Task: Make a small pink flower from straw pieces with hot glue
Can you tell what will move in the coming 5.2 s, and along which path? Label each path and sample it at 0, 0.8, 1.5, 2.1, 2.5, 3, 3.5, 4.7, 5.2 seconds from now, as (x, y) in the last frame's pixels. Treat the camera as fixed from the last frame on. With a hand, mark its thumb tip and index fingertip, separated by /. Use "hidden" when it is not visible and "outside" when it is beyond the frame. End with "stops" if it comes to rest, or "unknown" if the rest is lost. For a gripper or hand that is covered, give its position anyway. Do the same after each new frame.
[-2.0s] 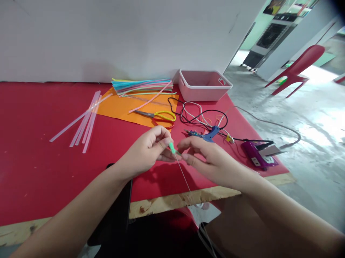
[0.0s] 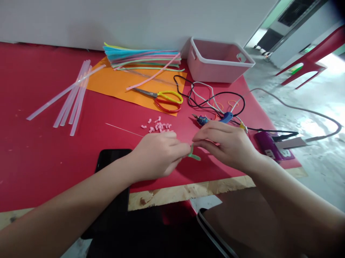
green pipe cleaner: (193, 154) (192, 148) (188, 136) (182, 137) (189, 139) (190, 142) (190, 148) (180, 136) (181, 138)
thin wire stem: (135, 134) (132, 131) (127, 132) (123, 131) (130, 133) (131, 132) (137, 132) (124, 125) (124, 125)
left hand: (181, 154)/(181, 157) (181, 150)/(183, 150) (175, 138)/(176, 139) (169, 135)/(173, 137) (174, 141)/(180, 139) (182, 144)/(180, 145) (177, 146)/(182, 151) (176, 136)/(174, 139) (173, 137)/(174, 139)
right hand: (199, 142)/(193, 145) (197, 138)/(188, 137) (193, 148)/(188, 149) (192, 154)/(187, 154) (195, 141)/(190, 142) (196, 140)/(189, 129) (201, 141)/(196, 142) (189, 150)/(181, 147) (187, 151)/(182, 152)

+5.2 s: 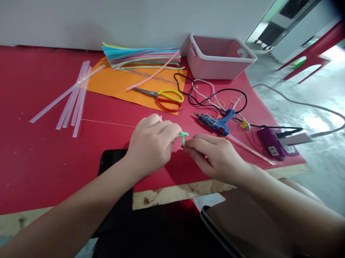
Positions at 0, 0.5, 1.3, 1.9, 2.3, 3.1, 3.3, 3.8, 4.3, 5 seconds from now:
green pipe cleaner: (183, 136) (185, 135) (187, 144) (185, 138) (195, 148) (191, 145) (191, 141) (186, 137) (187, 133) (194, 145)
thin wire stem: (125, 125) (127, 123) (130, 123) (128, 131) (138, 132) (136, 131) (135, 134) (125, 130) (127, 133) (135, 130)
left hand: (175, 135)/(176, 137) (177, 134)/(177, 136) (175, 142)/(178, 146) (179, 137)/(177, 139) (183, 145)/(188, 149) (178, 144)/(180, 148) (183, 141)/(183, 144) (176, 137)/(176, 140) (180, 135)/(180, 137) (184, 146)/(186, 148)
right hand: (189, 149)/(184, 150) (194, 149)/(190, 152) (198, 149)/(192, 153) (187, 152)/(186, 152) (193, 133)/(194, 136) (197, 135)/(196, 137) (194, 138)/(187, 139) (198, 140)/(191, 139) (198, 141)/(192, 141) (194, 136)/(193, 137)

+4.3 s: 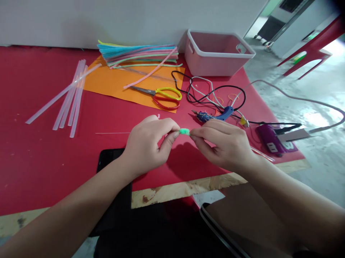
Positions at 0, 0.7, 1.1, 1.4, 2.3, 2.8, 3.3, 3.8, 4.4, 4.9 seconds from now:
green pipe cleaner: (184, 132) (192, 143) (185, 130) (183, 135) (184, 132) (182, 140) (192, 146) (183, 132) (183, 138) (183, 138)
thin wire stem: (124, 133) (132, 130) (123, 136) (123, 135) (127, 132) (127, 130) (136, 130) (120, 131) (125, 131) (127, 131)
left hand: (178, 133)/(177, 136) (181, 144)/(183, 147) (177, 134)/(176, 135) (175, 137)/(173, 139) (176, 130)/(178, 132) (176, 139)/(170, 145) (179, 141)/(181, 147) (174, 132)/(171, 134) (179, 137)/(175, 138) (177, 138)/(173, 139)
right hand: (196, 140)/(189, 140) (191, 134)/(191, 135) (182, 139)/(184, 144) (188, 144)/(186, 145) (183, 144)/(179, 144) (193, 139)/(186, 142) (188, 142)/(187, 145) (179, 138)/(177, 146) (188, 145)/(182, 141) (186, 144)/(183, 139)

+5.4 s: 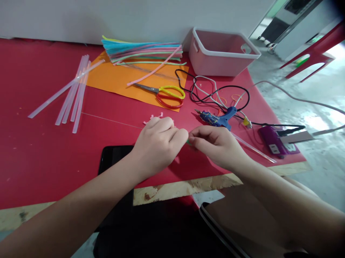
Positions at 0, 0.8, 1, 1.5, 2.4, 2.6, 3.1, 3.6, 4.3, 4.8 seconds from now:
green pipe cleaner: (188, 141) (191, 138) (187, 138) (192, 145) (187, 138) (187, 137) (188, 135) stops
thin wire stem: (130, 125) (128, 132) (128, 134) (130, 132) (129, 135) (129, 134) (129, 132) (127, 140) (128, 135) (129, 137)
left hand: (182, 137)/(175, 145) (179, 136)/(175, 142) (179, 136)/(175, 142) (183, 136)/(179, 146) (179, 135)/(176, 142) (178, 135)/(177, 142) (181, 132)/(176, 140) (186, 139)/(182, 132) (185, 137)/(180, 133) (188, 142)/(182, 134)
right hand: (191, 141)/(189, 145) (191, 142)/(190, 136) (194, 145)/(186, 141) (190, 145)/(191, 148) (192, 146)/(186, 142) (192, 143)/(186, 143) (190, 139)/(189, 136) (195, 137)/(193, 133) (202, 124)/(205, 121) (197, 137)/(192, 135)

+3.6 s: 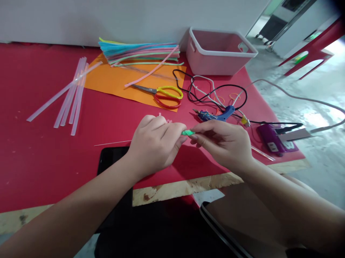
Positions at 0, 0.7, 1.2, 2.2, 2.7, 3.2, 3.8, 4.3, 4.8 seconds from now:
green pipe cleaner: (188, 133) (186, 134) (188, 135) (192, 132) (206, 22) (168, 107) (159, 119) (142, 113) (170, 119)
thin wire stem: (125, 141) (126, 136) (126, 139) (125, 139) (187, 154) (151, 156) hidden hidden hidden
blue hot glue gun: (216, 115) (216, 115) (216, 115) (216, 115) (218, 119) (215, 122) (231, 98) (214, 124) (206, 126)
left hand: (184, 139)/(180, 132) (182, 137)/(178, 133) (186, 142)/(180, 134) (180, 137)/(178, 135) (199, 61)/(202, 74) (167, 122)/(171, 107) (159, 121)/(161, 115) (154, 115)/(153, 123) (171, 125)/(165, 128)
right hand: (192, 137)/(190, 133) (199, 124)/(202, 121) (194, 137)/(190, 135) (192, 136)/(191, 130) (235, 112)/(219, 107) (225, 120)/(210, 116) (217, 120)/(218, 107) (208, 130)/(206, 125) (219, 130)/(209, 124)

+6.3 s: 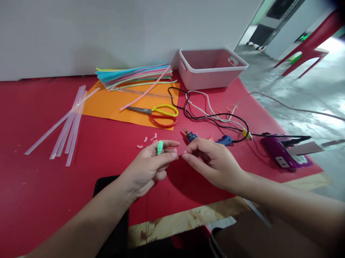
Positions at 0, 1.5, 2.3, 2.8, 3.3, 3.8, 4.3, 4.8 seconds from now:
green pipe cleaner: (160, 147) (152, 146) (151, 147) (157, 150) stops
blue hot glue gun: (201, 140) (201, 140) (201, 140) (205, 149) (257, 154) (240, 162) (241, 163) (242, 164)
small pink petal piece: (180, 155) (172, 154) (171, 154) (177, 158) (180, 158) (182, 159) (184, 162) (184, 162)
left hand: (181, 154)/(177, 147) (176, 151)/(165, 154) (174, 151)/(170, 147) (177, 155)/(176, 152) (182, 156)/(175, 156) (181, 158)/(174, 153) (183, 161)/(174, 155) (183, 161)/(174, 158)
right hand: (185, 155)/(187, 159) (212, 81)/(221, 94) (216, 57)/(216, 57) (222, 151)/(206, 135) (234, 159)/(231, 157) (226, 165)/(224, 163) (228, 167)/(224, 165) (228, 167)/(225, 166)

